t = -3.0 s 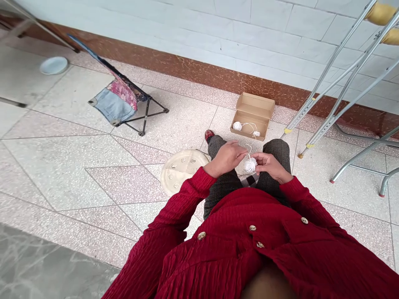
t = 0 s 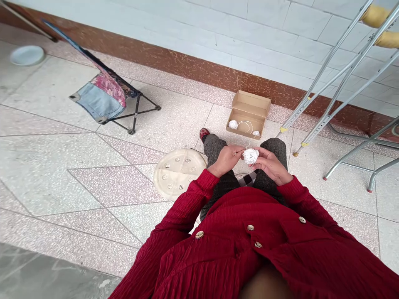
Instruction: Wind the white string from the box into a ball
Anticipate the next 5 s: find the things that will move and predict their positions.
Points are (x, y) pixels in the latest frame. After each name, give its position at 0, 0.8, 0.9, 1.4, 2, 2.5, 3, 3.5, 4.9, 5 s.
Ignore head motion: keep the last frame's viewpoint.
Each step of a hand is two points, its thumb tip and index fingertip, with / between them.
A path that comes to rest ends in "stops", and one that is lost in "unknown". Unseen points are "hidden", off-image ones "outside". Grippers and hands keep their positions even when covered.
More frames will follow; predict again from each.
large ball of white string: (251, 156) (247, 167) (250, 167) (254, 146) (259, 167) (256, 151) (270, 142) (281, 128) (265, 151) (270, 148)
left hand: (245, 151)/(244, 159) (245, 157)/(242, 163) (247, 158)/(244, 165) (249, 162)/(246, 168) (252, 158)/(247, 165) (249, 158)/(246, 164) (251, 161)/(246, 171) (239, 152)/(238, 155) (251, 159)/(254, 158) (252, 158)/(254, 158)
right hand: (252, 160)/(251, 151) (250, 171)/(247, 162) (253, 170)/(249, 163) (255, 152)/(259, 144) (260, 171)/(256, 162) (256, 156)/(258, 148) (268, 146)/(269, 138) (277, 135)/(284, 130) (266, 155)/(264, 145) (269, 153)/(268, 144)

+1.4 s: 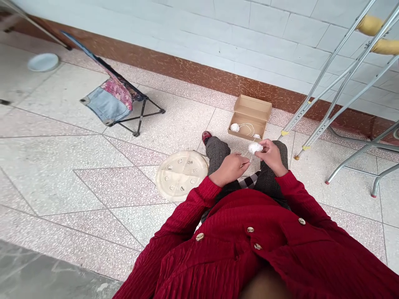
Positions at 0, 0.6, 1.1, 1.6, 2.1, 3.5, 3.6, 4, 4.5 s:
large ball of white string: (255, 148) (259, 169) (257, 153) (270, 143) (280, 130) (265, 152) (269, 150) (284, 143) (291, 140)
left hand: (249, 163)/(246, 169) (252, 159)/(247, 167) (249, 160)/(247, 165) (252, 162)/(246, 172) (239, 154)/(239, 157) (252, 160)/(255, 160) (252, 160)/(255, 159) (243, 145)/(248, 147) (244, 144)/(247, 145)
right hand: (256, 153)/(259, 146) (260, 172)/(256, 163) (257, 158)/(258, 150) (268, 148)/(269, 140) (277, 137)/(284, 132) (266, 156)/(264, 147) (269, 154)/(268, 146) (285, 149)/(284, 142) (292, 144)/(289, 140)

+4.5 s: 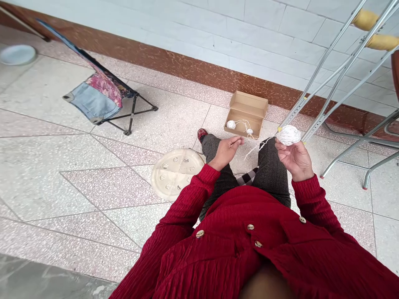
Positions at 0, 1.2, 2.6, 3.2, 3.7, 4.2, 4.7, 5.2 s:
large ball of white string: (289, 135) (295, 128) hidden (315, 115) (346, 106) (348, 107) (317, 100) (264, 115)
left hand: (241, 141)/(244, 142) (251, 141)/(254, 142) (223, 130)/(227, 131) (262, 147)/(259, 157) (228, 132)/(231, 135) (223, 137)/(228, 140) (224, 124)/(228, 120) (264, 129)/(264, 137)
right hand: (289, 140)/(286, 135) (295, 132)/(292, 127) unknown

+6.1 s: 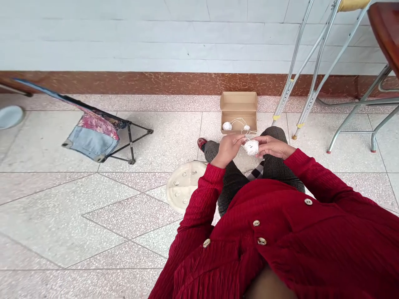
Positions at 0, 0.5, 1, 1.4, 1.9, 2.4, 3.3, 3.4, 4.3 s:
large ball of white string: (251, 148) (264, 128) (286, 110) (275, 116) (279, 115) (280, 115) (276, 115) (277, 115) (267, 132)
left hand: (246, 138)/(245, 145) (255, 147)/(256, 154) (254, 151)/(254, 159) (254, 151)/(255, 157) (237, 138)/(247, 146) (248, 143)/(252, 149) (236, 140)/(240, 144) (238, 142)/(240, 139) (240, 144)/(243, 151)
right hand: (255, 151)/(249, 144) (266, 132)/(261, 125) (285, 113)/(284, 113) (276, 118)/(274, 116) (279, 119)/(279, 116) (280, 117)/(282, 116) (276, 119)/(278, 117) (276, 118)/(278, 116) (270, 136)/(267, 128)

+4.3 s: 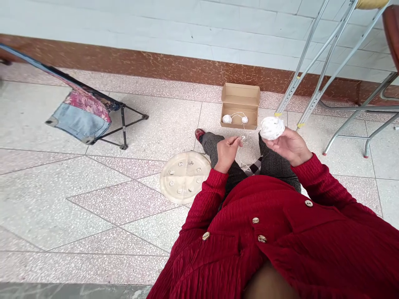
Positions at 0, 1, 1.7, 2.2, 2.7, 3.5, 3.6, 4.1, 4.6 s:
large ball of white string: (272, 128) (287, 116) (288, 101) (299, 89) (392, 35) (265, 110) (267, 108) (259, 120) (250, 143)
left hand: (240, 138)/(243, 146) (240, 133)/(243, 132) (254, 140)/(255, 148) (249, 143)/(246, 154) (228, 128)/(233, 126) (255, 141)/(256, 151) (250, 141)/(252, 148) (250, 144)/(251, 152) (241, 127)/(241, 137)
right hand: (274, 132)/(272, 124) (289, 118)/(287, 113) (289, 99)/(289, 97) (300, 89)/(300, 87) (377, 48)/(385, 50) (262, 113)/(270, 109) (261, 111)/(270, 108) (256, 124)/(261, 117) (252, 149)/(248, 139)

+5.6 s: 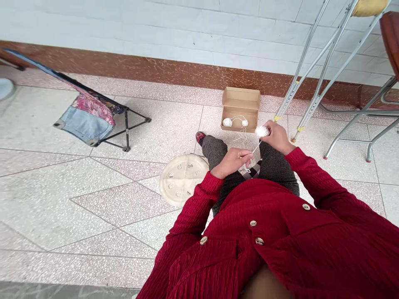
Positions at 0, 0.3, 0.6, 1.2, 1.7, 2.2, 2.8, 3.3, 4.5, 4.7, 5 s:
large ball of white string: (262, 132) (257, 156) (257, 155) (275, 132) (278, 122) (264, 125) (276, 118) (264, 122) (275, 117) (272, 117) (267, 117)
left hand: (253, 155)/(247, 166) (247, 147)/(242, 158) (252, 151)/(249, 161) (250, 149)/(248, 159) (234, 140)/(235, 144) (259, 142)/(261, 148) (246, 144)/(249, 155) (250, 139)/(249, 129) (242, 144)/(243, 150) (241, 138)/(244, 133) (260, 127)/(261, 121)
right hand: (262, 137)/(264, 131) (259, 162)/(254, 155) (260, 162)/(251, 145) (276, 137)/(272, 129) (279, 126)/(279, 120) (265, 128)/(264, 123) (276, 118)/(277, 114) (264, 125)/(265, 120) (276, 117)/(275, 111) (273, 119)/(270, 114) (268, 118)/(265, 114)

